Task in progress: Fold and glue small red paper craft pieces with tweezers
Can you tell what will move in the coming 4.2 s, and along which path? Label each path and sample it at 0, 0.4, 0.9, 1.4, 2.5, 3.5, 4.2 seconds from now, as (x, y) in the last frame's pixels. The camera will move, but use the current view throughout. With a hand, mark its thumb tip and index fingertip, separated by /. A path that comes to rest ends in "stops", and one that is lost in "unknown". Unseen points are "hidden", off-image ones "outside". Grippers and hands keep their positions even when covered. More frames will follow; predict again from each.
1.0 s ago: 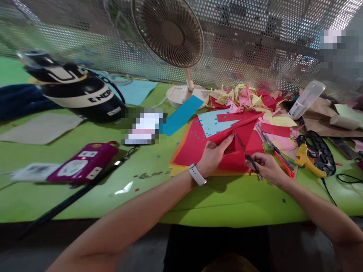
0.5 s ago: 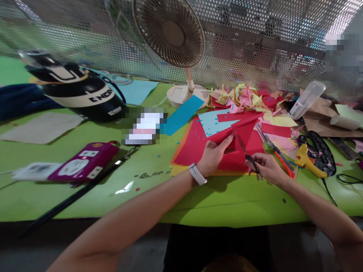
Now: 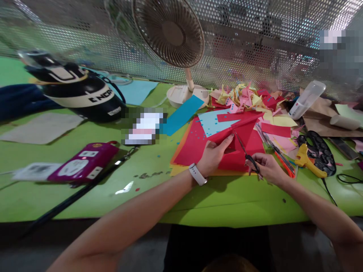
black-handled scissors: (247, 156) (247, 156) (248, 155) (279, 135) (280, 140) stops
red paper craft piece: (233, 134) (232, 134) (226, 137) (226, 135) (239, 161) stops
left hand: (235, 136)/(235, 141) (235, 135)/(235, 140) (230, 133)/(230, 137) (233, 134)/(230, 135) (235, 151)/(231, 162) (233, 156)/(234, 155) (233, 156)/(234, 155)
right hand: (244, 162)/(249, 168) (244, 161)/(249, 168) (246, 159)/(250, 168) (279, 138)/(282, 138) (249, 158)/(245, 157) (245, 159)/(245, 158) (246, 161)/(246, 158)

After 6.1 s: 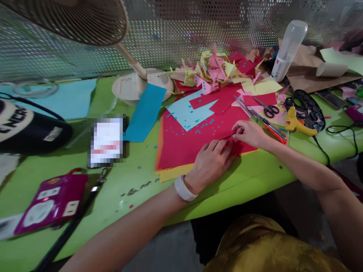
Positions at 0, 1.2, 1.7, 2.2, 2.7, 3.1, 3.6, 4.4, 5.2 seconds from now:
left hand: (233, 155)/(232, 144) (234, 155)/(232, 144) (235, 156)/(232, 145) (239, 161)/(233, 150) (239, 163)/(236, 146) (238, 163)/(236, 143) (238, 167)/(237, 148) (231, 164)/(233, 150) (232, 164)/(232, 137)
right hand: (233, 136)/(232, 133) (234, 136)/(233, 134) (233, 136)/(232, 133) (234, 135)/(234, 132) (237, 140)/(237, 131) (243, 140)/(236, 132) (245, 139)/(235, 132) (235, 144)/(235, 131) (235, 134)/(241, 134)

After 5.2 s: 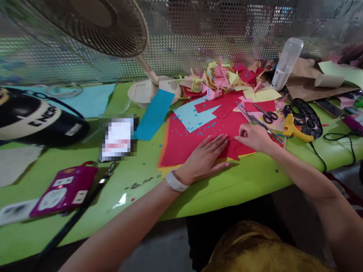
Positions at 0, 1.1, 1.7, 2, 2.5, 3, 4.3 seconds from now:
left hand: (230, 166)/(231, 140) (231, 167)/(231, 141) (231, 166)/(231, 140) (224, 154)/(228, 143) (225, 156)/(228, 148) (228, 161)/(229, 152) (228, 162)/(229, 151)
right hand: (235, 138)/(240, 138) (238, 150)/(239, 147) (230, 148)/(235, 147) (232, 148)/(234, 147) (233, 147)/(234, 147) (231, 144)/(234, 145) (233, 146)/(238, 143)

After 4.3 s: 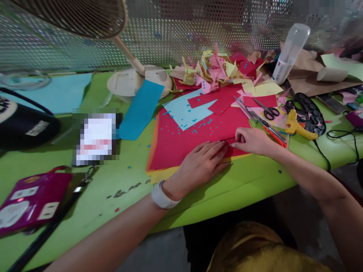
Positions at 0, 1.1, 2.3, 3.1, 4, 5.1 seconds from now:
red paper craft piece: (229, 147) (230, 145) (228, 145) (222, 143) (221, 154) (219, 142)
left hand: (227, 162)/(228, 150) (227, 166)/(231, 149) (239, 149)/(221, 159) (221, 135)/(207, 151) (226, 146)/(223, 148) (223, 136)/(221, 134)
right hand: (232, 145)/(237, 142) (233, 146)/(238, 142) (234, 145)/(235, 141) (235, 134)/(236, 129) (238, 141)/(226, 142) (233, 134)/(225, 137)

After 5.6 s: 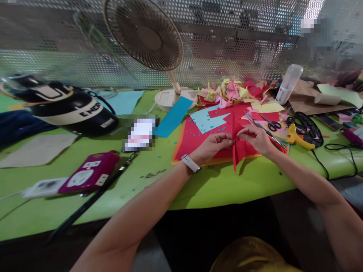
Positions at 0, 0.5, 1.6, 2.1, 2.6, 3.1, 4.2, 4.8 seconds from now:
red paper craft piece: (237, 147) (236, 146) (236, 145) (237, 145) (236, 143) (237, 142) (236, 152) (235, 155)
left hand: (235, 143)/(234, 141) (236, 145)/(232, 146) (239, 144)/(236, 143) (239, 147)/(239, 141) (240, 146)/(235, 147) (240, 145)/(238, 145) (238, 143)/(239, 142) (240, 149)/(242, 149)
right hand: (238, 135)/(237, 136) (236, 138)/(236, 140) (234, 138)/(244, 141) (235, 136)/(241, 140) (236, 134)/(244, 139) (236, 136)/(245, 141) (237, 134)/(245, 144) (240, 147)/(243, 151)

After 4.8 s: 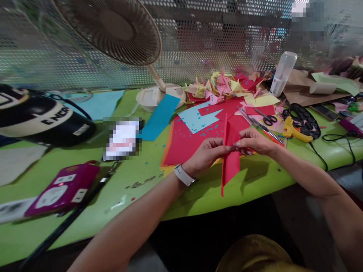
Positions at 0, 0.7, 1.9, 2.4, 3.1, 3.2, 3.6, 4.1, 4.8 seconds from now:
red paper craft piece: (229, 155) (228, 155) (231, 148) (226, 134) (223, 131) (222, 131) (221, 132) (221, 135) (223, 139)
left hand: (234, 148)/(237, 148) (234, 149)/(235, 149) (230, 148)/(226, 151) (229, 137)/(225, 140) (227, 135)/(224, 139) (226, 134)/(223, 138) (224, 133)/(220, 138) (222, 130)/(217, 139) (228, 135)/(222, 142)
right hand: (234, 146)/(238, 150) (237, 145)/(239, 150) (236, 136)/(241, 141) (230, 135)/(231, 131) (232, 136)/(227, 136) (233, 137)/(228, 137) (232, 138)/(229, 138) (232, 141)/(228, 139) (233, 139)/(231, 137)

